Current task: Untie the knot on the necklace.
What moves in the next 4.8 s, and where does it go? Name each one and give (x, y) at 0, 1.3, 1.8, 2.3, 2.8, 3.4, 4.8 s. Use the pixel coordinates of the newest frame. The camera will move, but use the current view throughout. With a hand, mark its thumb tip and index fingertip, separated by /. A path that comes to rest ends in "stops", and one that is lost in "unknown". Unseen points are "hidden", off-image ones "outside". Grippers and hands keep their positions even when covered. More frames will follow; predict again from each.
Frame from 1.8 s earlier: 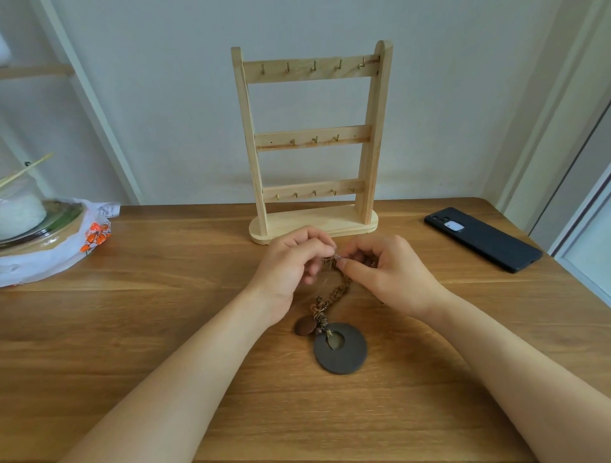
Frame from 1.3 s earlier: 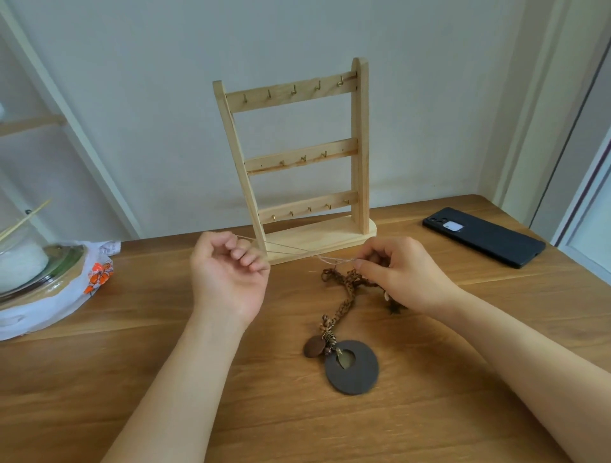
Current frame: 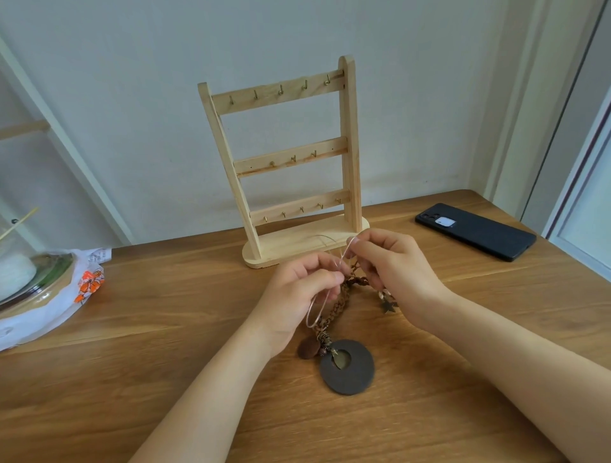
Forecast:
thin silver chain necklace: (338, 267) (311, 271) (336, 271) (320, 266) (335, 262) (317, 257) (329, 275)
left hand: (342, 280)/(347, 277) (261, 240)/(269, 244) (323, 271)/(335, 258) (257, 238)/(245, 258) (312, 261)/(317, 247) (233, 216)/(269, 238) (322, 267)/(328, 269)
right hand: (351, 241)/(348, 260) (343, 272)/(340, 270) (340, 267)/(331, 263) (357, 256)/(353, 253) (348, 261)/(345, 258) (350, 258)/(345, 258) (335, 280)/(338, 289)

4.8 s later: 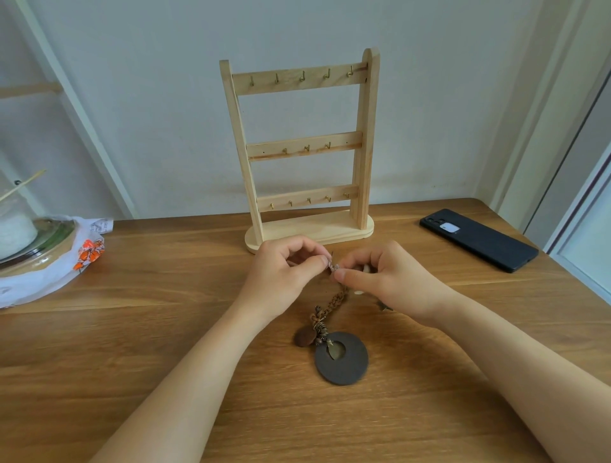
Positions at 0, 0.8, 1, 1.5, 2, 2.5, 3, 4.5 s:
thin silver chain necklace: (331, 267) (333, 265) (333, 268) (326, 264) (327, 262) (324, 263) (316, 264) (336, 261)
left hand: (324, 259)/(331, 261) (327, 269)/(328, 267) (327, 274)/(326, 272) (314, 249)/(318, 244) (316, 245)/(322, 245) (287, 240)/(279, 253) (244, 227)/(244, 234) (329, 267)/(329, 269)
right hand: (337, 272)/(338, 282) (340, 267)/(338, 273) (337, 271)/(336, 274) (341, 266)/(340, 269) (342, 265)/(342, 268) (346, 268)/(343, 273) (347, 262)/(340, 259) (340, 265)/(339, 267)

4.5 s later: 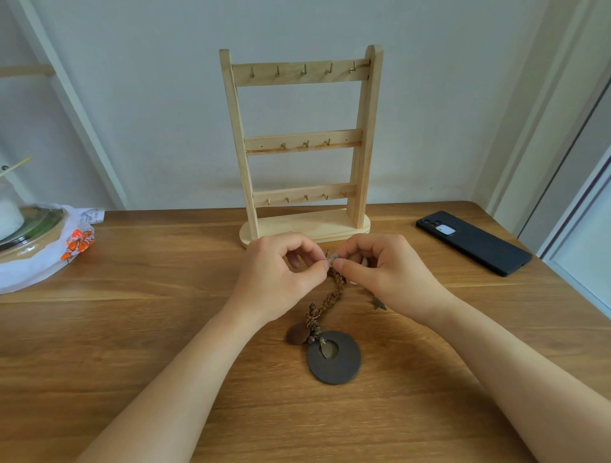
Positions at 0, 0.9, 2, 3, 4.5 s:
thin silver chain necklace: (331, 260) (322, 272) (330, 268) (334, 256) (329, 262)
left hand: (324, 265)/(325, 267) (308, 260)/(306, 261) (311, 281)/(304, 273) (325, 258)/(326, 255) (319, 259)/(323, 262)
right hand: (336, 264)/(334, 266) (331, 275)/(332, 276) (348, 253)/(345, 253) (341, 261)/(337, 257) (338, 269)/(334, 264)

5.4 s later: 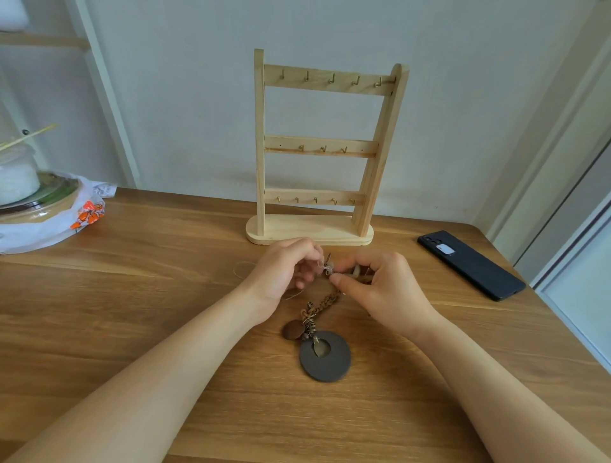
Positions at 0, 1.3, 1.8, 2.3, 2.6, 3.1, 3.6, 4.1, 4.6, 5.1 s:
thin silver chain necklace: (327, 271) (329, 251) (320, 264) (334, 260) (331, 268) (329, 273) (328, 265) (328, 264) (333, 263) (333, 268)
left hand: (320, 257)/(323, 265) (256, 220)/(255, 225) (262, 219)/(258, 211) (329, 261)/(332, 260) (328, 265)/(327, 267) (330, 278)/(330, 279) (321, 269)/(322, 265) (324, 265)/(324, 262) (327, 265)/(326, 263) (333, 272)/(329, 274)
right hand: (334, 276)/(333, 275) (356, 257)/(355, 259) (345, 262)/(341, 260) (341, 263)/(336, 265) (336, 270)/(333, 271) (335, 273)/(331, 266) (336, 275)/(334, 267) (336, 269)/(333, 265) (336, 267)/(333, 262) (336, 264)/(334, 273)

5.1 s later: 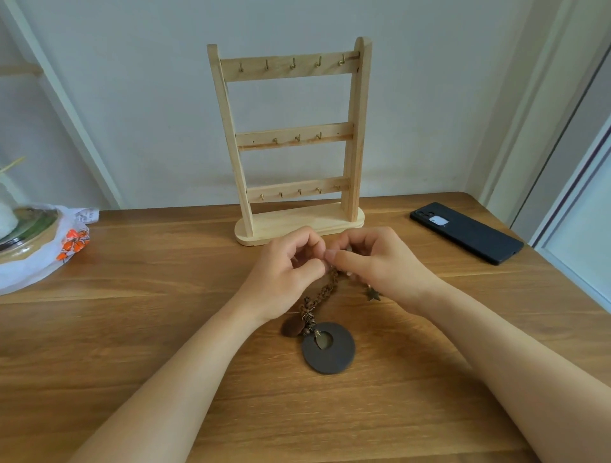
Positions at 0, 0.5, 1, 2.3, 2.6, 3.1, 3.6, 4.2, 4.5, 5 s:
left hand: (325, 263)/(321, 265) (320, 247)/(322, 248) (311, 247)/(318, 249) (260, 220)/(259, 210) (328, 262)/(331, 260) (326, 257)/(331, 259) (327, 256)/(334, 257) (326, 254)/(327, 258) stops
right hand: (327, 253)/(327, 263) (338, 241)/(335, 250) (341, 238)/(339, 245) (343, 241)/(339, 237) (341, 242)/(339, 242) (334, 250)/(325, 243) (337, 255)/(334, 251) (333, 257)/(329, 256) (332, 254)/(316, 246) (335, 251)/(328, 247)

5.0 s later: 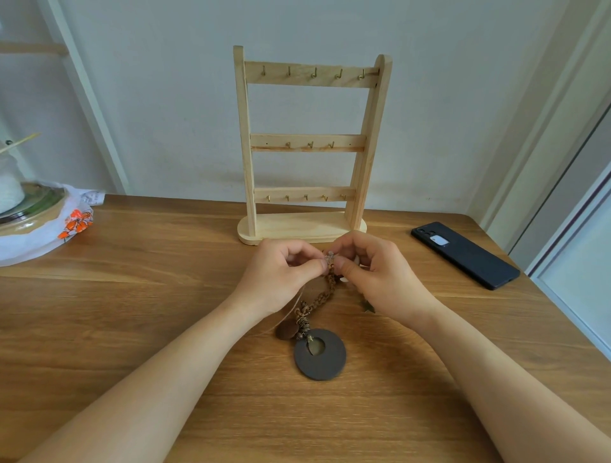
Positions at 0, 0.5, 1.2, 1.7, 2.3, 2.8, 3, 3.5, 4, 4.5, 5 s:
left hand: (325, 263)/(328, 263) (314, 249)/(320, 256) (327, 264)/(327, 259) (324, 260)/(327, 253) (320, 253)/(315, 251) (319, 258)/(322, 254) (320, 262)/(321, 258) (312, 259)/(314, 261) (319, 252)/(321, 251) (320, 252)/(324, 261) (320, 256)/(326, 249)
right hand: (335, 259)/(328, 254) (334, 258)/(331, 260) (334, 259)/(334, 254) (333, 260)/(329, 254) (329, 259)/(326, 265) (331, 265)/(323, 268) (328, 265)/(325, 273) (329, 264)/(317, 272) (334, 257)/(328, 267) (327, 261)/(329, 258) (333, 259)/(329, 261)

